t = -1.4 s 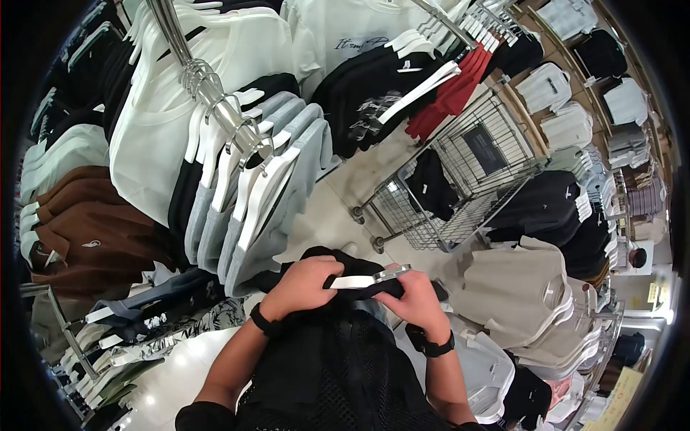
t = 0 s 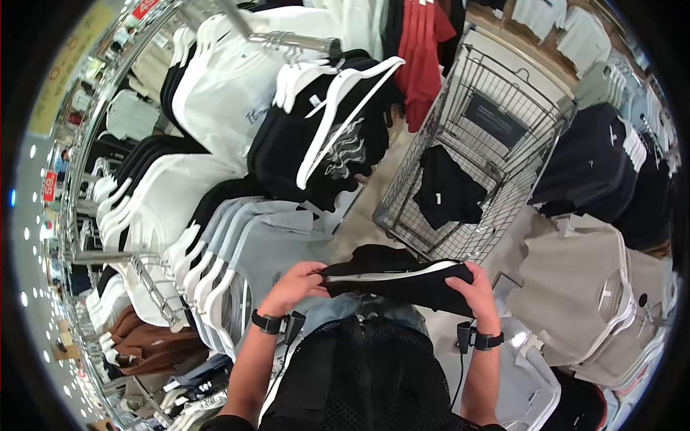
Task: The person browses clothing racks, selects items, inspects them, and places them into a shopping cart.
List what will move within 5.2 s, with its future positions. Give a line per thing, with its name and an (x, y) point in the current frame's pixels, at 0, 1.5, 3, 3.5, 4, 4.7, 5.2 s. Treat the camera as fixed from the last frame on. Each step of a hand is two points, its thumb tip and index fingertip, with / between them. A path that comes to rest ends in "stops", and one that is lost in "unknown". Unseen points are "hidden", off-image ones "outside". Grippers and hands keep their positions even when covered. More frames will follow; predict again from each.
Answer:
black T-shirt with red print: (397, 280) (545, 302) (478, 260) (472, 233) (474, 231) (466, 221) (466, 221)
white plastic hanger: (399, 273) hidden (467, 234) (455, 191) (436, 189) stops
metal shopping cart: (469, 162) (469, 162) (469, 162) (469, 162) (469, 162) (484, 162) (489, 164)
left hand: (321, 277)/(332, 269) (461, 253)/(438, 271) (481, 245)/(469, 233) (428, 189)/(410, 194) (415, 196)/(398, 202) (418, 205)/(404, 207) (412, 204)/(399, 205)
right hand: (447, 277)/(453, 264) (655, 315)/(656, 276) (516, 252)/(516, 244) (541, 225)/(535, 233) (502, 227)/(500, 236) (458, 240)/(457, 248) (482, 226)/(490, 222)

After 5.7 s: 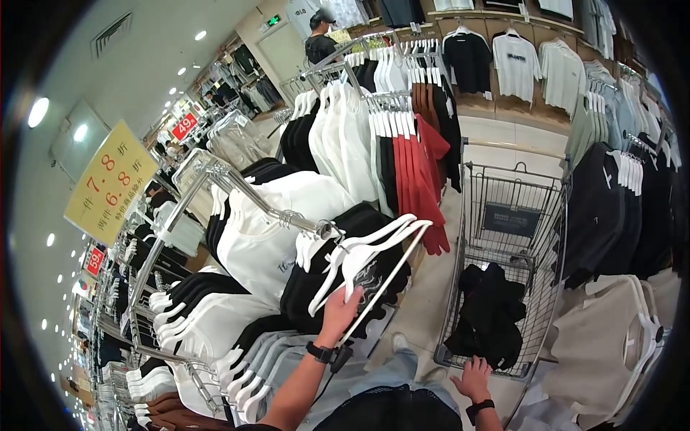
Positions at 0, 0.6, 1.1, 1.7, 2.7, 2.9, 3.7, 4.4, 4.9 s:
white plastic hanger: (377, 261) (350, 252) (355, 253) (329, 291) stops
metal shopping cart: (505, 264) (504, 268) (496, 268) (481, 260) (440, 279) (432, 285) (456, 310) hidden hidden
left hand: (360, 287)/(359, 297) (340, 280)/(333, 283) (334, 304)/(324, 290) (327, 314)/(304, 293) (358, 326)/(360, 328) (363, 362)/(363, 367) (378, 418)/(379, 422) unknown
right hand: (451, 376)/(468, 361) (450, 375)/(466, 361) (449, 377)/(463, 360) (445, 382)/(460, 360) (444, 374)/(465, 368) (435, 369)/(458, 370) (440, 366)/(460, 367) unknown

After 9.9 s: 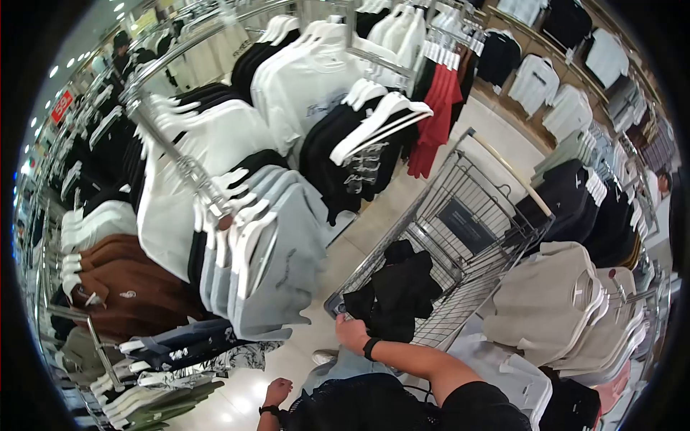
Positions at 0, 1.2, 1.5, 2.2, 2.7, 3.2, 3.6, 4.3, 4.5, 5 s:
metal shopping cart: (437, 253) (472, 229) (476, 220) (480, 212) (474, 208) (471, 206) (471, 208) (467, 219) stops
left hand: (288, 380)/(290, 381) (401, 257)/(393, 262) (409, 249)/(408, 251) (420, 234)/(416, 234) (416, 232)/(412, 231) (412, 229)/(409, 228) (413, 228)/(409, 229) (409, 234)/(407, 232) stops
right hand: (343, 327)/(344, 311) (415, 315)/(420, 320) (421, 307)/(428, 311) (436, 291)/(443, 289) (430, 290)/(437, 288) (426, 288)/(434, 285) (425, 288)/(434, 285) (430, 281)/(436, 285) stops

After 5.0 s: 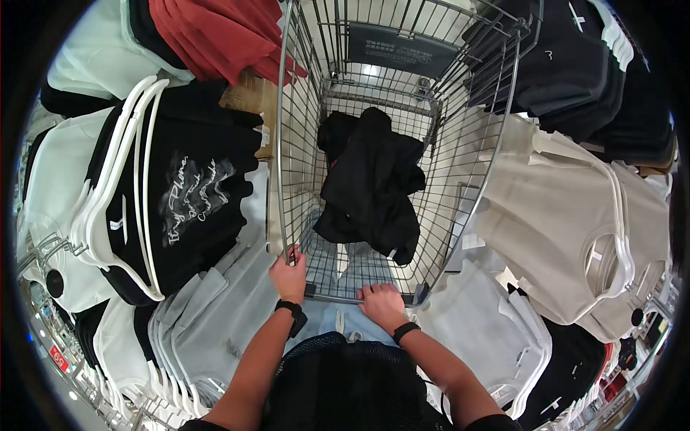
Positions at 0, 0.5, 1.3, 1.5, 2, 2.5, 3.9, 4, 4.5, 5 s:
metal shopping cart: (386, 140) (384, 139) (378, 135) (375, 135) (376, 133) (377, 129) (386, 136) (385, 136) (384, 138) (382, 143)
left hand: (299, 251)/(295, 245) (298, 250)/(295, 245) (295, 245)/(293, 242) (294, 246)/(292, 242) (295, 243)/(293, 242) (297, 238)/(293, 240) (304, 246)/(299, 241) (303, 247)/(299, 242) (302, 254)/(299, 250) (303, 256)/(301, 252)

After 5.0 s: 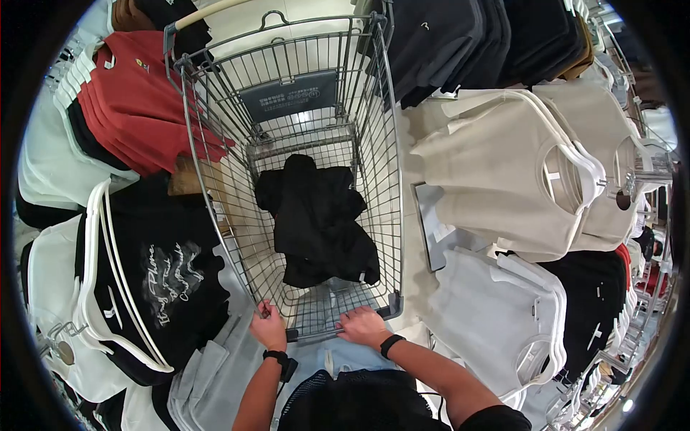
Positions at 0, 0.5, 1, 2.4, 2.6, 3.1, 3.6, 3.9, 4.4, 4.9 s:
black T-shirt with red print: (321, 230) (321, 230) (321, 230) (321, 230) (321, 230) (321, 230) (319, 231) (326, 227) (328, 227) (332, 253)
metal shopping cart: (302, 181) (306, 179) (312, 171) (301, 173) (304, 174) (303, 179) (296, 189) stops
right hand: (340, 330)/(349, 321) (339, 331)/(347, 326) (342, 332)/(346, 325) (341, 333)/(342, 327) (339, 336)/(345, 324) (340, 338)/(345, 320) (326, 276)/(322, 261) (325, 275)/(322, 260) (329, 267)/(339, 262) (310, 301)/(322, 300)

